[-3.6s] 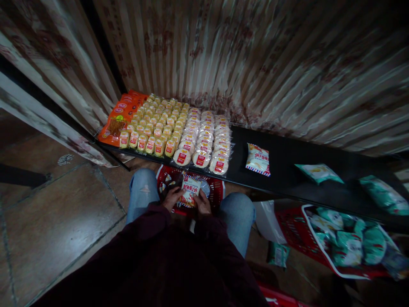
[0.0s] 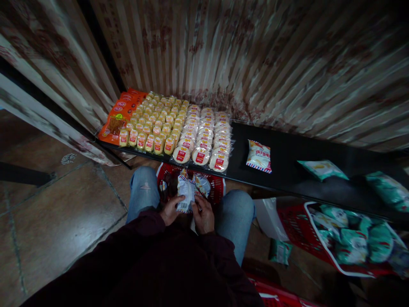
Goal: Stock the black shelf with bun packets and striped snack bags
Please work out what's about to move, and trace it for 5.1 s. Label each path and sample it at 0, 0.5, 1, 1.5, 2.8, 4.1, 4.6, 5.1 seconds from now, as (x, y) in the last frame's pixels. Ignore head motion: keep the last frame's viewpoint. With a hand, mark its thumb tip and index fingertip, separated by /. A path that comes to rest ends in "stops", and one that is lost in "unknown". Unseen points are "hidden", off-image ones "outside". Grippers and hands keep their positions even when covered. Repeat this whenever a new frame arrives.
white snack bag with striped edges: (185, 194) (190, 194) (198, 194) (214, 187) (255, 162) (259, 138) (254, 128) (246, 122)
left hand: (185, 197)/(188, 194) (184, 193)/(189, 191) (193, 201)/(189, 187) (211, 195)/(205, 179) (246, 172)/(242, 157) (260, 151)/(248, 138) (259, 140)/(247, 132) (255, 133)/(251, 126)
right hand: (193, 203)/(192, 196) (191, 203)/(194, 192) (198, 205)/(198, 192) (217, 198)/(218, 183) (259, 167)/(256, 160) (262, 141)/(259, 138) (257, 133)/(257, 129) (250, 124)/(249, 123)

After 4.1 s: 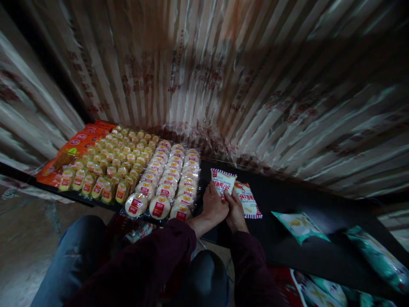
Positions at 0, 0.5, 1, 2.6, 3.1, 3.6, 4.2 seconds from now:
white snack bag with striped edges: (223, 184) (219, 171) (213, 163) hidden (207, 161) stops
left hand: (224, 201)/(214, 182) (223, 187)/(213, 174) (221, 177)/(217, 168) unknown
right hand: (225, 190)/(224, 184) (222, 178)/(225, 171) (216, 166)/(217, 163) unknown

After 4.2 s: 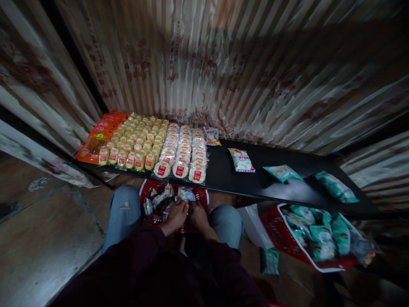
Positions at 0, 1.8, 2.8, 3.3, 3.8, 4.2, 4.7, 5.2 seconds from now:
white snack bag with striped edges: (186, 194) (179, 215) (169, 207) (169, 207) (170, 207) (174, 211) (177, 211) (173, 212)
left hand: (186, 205)/(190, 207) (169, 209)/(172, 208) (169, 203)/(170, 202) (171, 205)/(174, 204) (171, 205)/(174, 201) (175, 209)/(174, 200) (174, 208)/(172, 205) (173, 207)/(171, 208)
right hand: (192, 209)/(188, 204) (185, 208)/(185, 208) (170, 213)/(168, 210) (174, 211)/(174, 202) (175, 213)/(176, 204) (177, 208)/(174, 202) (180, 210)/(179, 205) (179, 211)/(177, 206)

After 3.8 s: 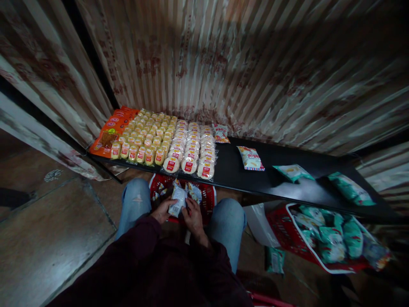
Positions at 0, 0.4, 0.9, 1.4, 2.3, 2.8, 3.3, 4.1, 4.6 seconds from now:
white snack bag with striped edges: (178, 201) (182, 206) (185, 205) (182, 207) (180, 206) (186, 209) (196, 203) (225, 182) (235, 168)
left hand: (179, 199)/(181, 196) (183, 203)/(182, 195) (182, 203)/(179, 200) (181, 201)/(179, 202) (180, 204)/(178, 203) (182, 209)/(180, 204) (189, 203)/(188, 196) (216, 186)/(215, 181) (224, 186)/(224, 172)
right hand: (183, 207)/(184, 199) (185, 203)/(182, 197) (188, 205)/(186, 200) (187, 205)/(185, 201) (187, 209)/(186, 201) (191, 214)/(190, 207) (202, 209)/(199, 205) (226, 191)/(228, 183) (237, 176)/(239, 170)

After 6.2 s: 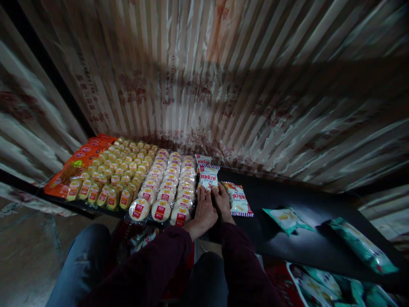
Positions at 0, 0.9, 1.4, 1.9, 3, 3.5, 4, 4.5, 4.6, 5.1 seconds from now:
left hand: (213, 210)/(209, 191) (212, 209)/(207, 191) (212, 207)/(208, 188) (211, 204)/(206, 185) (210, 220)/(213, 201) (176, 225)/(179, 205) stops
right hand: (213, 186)/(215, 180) (209, 180)/(215, 175) (210, 178)/(218, 172) unknown

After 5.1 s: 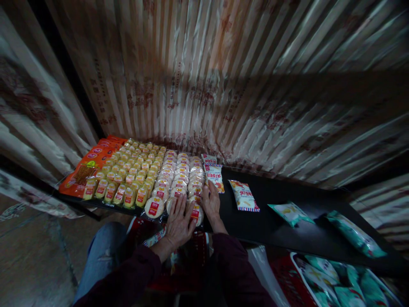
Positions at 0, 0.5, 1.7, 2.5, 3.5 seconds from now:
left hand: (194, 220)/(194, 203) (186, 237)/(192, 219) (163, 222)/(157, 205) (165, 217)/(163, 201) (175, 210)/(175, 196)
right hand: (206, 187)/(206, 181) (195, 224)/(194, 212) (176, 215)/(174, 206) (176, 211)/(174, 202) (189, 205)/(201, 193)

